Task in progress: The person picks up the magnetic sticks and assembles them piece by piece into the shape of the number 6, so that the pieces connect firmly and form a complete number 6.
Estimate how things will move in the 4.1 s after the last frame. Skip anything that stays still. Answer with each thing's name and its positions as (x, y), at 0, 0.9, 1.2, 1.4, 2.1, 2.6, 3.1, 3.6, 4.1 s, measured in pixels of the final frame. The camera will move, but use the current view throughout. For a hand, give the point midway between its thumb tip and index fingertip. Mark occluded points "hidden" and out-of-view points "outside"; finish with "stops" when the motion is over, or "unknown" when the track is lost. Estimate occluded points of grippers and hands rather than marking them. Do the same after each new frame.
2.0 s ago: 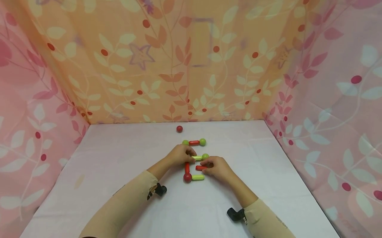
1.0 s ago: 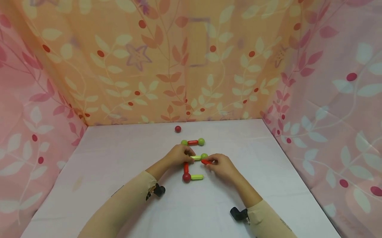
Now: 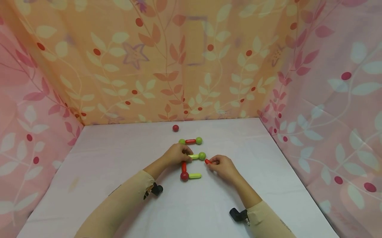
red magnetic stick: (209, 163) (205, 165) (205, 165) stops
left hand: (192, 159) (192, 158) (192, 158) (192, 158) (192, 162) (193, 176) (193, 179) stops
right hand: (208, 166) (204, 165) (203, 165) (203, 165) (203, 165) (203, 165) (204, 165) (205, 162) (189, 131)

